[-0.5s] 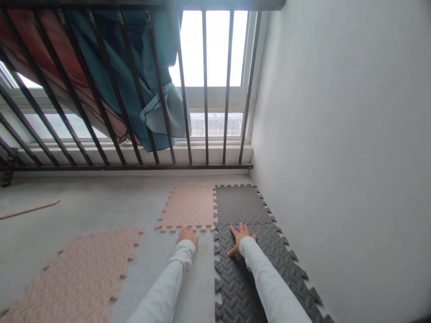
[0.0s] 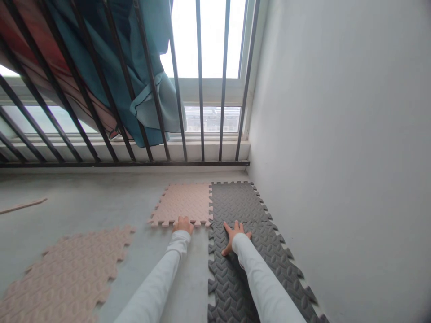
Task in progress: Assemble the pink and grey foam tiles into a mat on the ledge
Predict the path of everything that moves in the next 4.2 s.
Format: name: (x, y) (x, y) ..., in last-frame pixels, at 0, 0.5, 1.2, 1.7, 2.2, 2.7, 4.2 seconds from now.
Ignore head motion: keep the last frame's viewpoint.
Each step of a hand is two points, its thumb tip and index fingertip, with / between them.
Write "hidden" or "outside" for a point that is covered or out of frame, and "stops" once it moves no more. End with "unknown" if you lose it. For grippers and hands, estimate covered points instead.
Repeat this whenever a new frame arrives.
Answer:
pink foam tile: (183, 204) (179, 192) (51, 268) (49, 295) (60, 288) (63, 283) (57, 288)
left hand: (189, 224)/(187, 222) (181, 200)/(181, 200) outside outside outside outside outside
right hand: (222, 260)/(225, 222) (224, 259)/(226, 222) (225, 253)/(230, 224) (238, 272)/(246, 252) (250, 294)/(255, 274) (255, 297)/(258, 278) (256, 299)/(259, 281)

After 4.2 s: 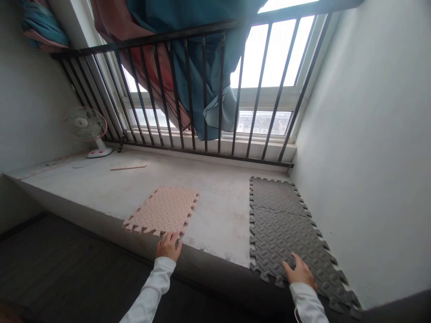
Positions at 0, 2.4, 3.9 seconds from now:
pink foam tile: (166, 210) (190, 213) (190, 213)
left hand: (177, 240)/(178, 233) (256, 208)/(259, 204) (264, 192)/(261, 188)

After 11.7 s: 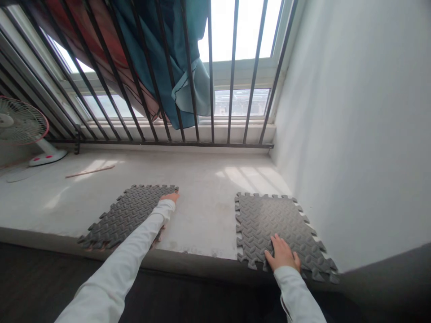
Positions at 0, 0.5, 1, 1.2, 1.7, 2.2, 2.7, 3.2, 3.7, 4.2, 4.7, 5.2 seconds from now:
grey foam tile: (131, 215) (126, 226) stops
grey foam tile: (277, 229) (274, 227) (279, 226) (274, 213) (142, 187) (136, 212) stops
left hand: (177, 201)/(181, 197) (270, 257)/(271, 246) (269, 244)/(267, 233) (255, 221)/(254, 212) (110, 214)/(123, 199) (96, 239)/(117, 225) (111, 240)/(126, 226) (154, 241)/(160, 238) (154, 240)/(160, 240) (155, 241)/(160, 240) (161, 239)/(163, 234) (154, 242)/(160, 239)
right hand: (270, 249)/(270, 237) (300, 254)/(310, 252) (310, 255)/(317, 246) (298, 261)/(301, 239) (280, 255)/(278, 240) (275, 255)/(273, 244) (275, 255)/(271, 244) (278, 257)/(274, 246) (275, 255)/(271, 246) (273, 256)/(268, 249) stops

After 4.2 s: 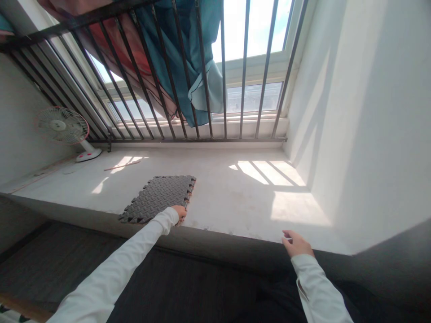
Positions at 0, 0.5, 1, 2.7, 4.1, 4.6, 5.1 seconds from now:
grey foam tile: (161, 197) (161, 197) (162, 197) (161, 197) (160, 200) (208, 206) (262, 213)
left hand: (180, 220)/(183, 220) (185, 219)/(185, 216) (179, 221)/(183, 219) (186, 199)/(189, 197) (157, 219)/(163, 214) unknown
right hand: (285, 238)/(280, 232) (285, 239)/(280, 234) (284, 239)/(279, 235) (283, 240)/(280, 237) (281, 242)/(276, 238) (279, 243)/(275, 236) (301, 231)/(309, 232)

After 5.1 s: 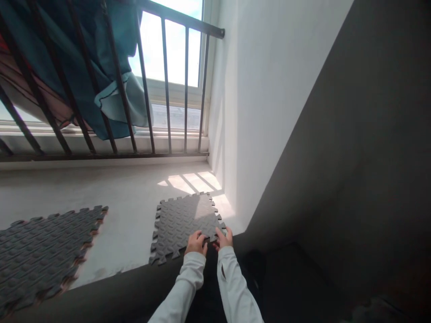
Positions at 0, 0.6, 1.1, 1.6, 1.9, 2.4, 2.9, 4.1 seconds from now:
grey foam tile: (47, 251) (47, 251) (47, 251) (47, 251) (47, 251) outside outside (138, 221)
grey foam tile: (187, 224) (196, 220) (207, 217) stops
left hand: (202, 243)/(205, 236) (176, 257)/(175, 243) (187, 249)/(188, 236) (189, 251)/(189, 237) (191, 253)/(190, 238) (76, 273)/(85, 258) (112, 247)/(113, 240) (181, 242)/(182, 237)

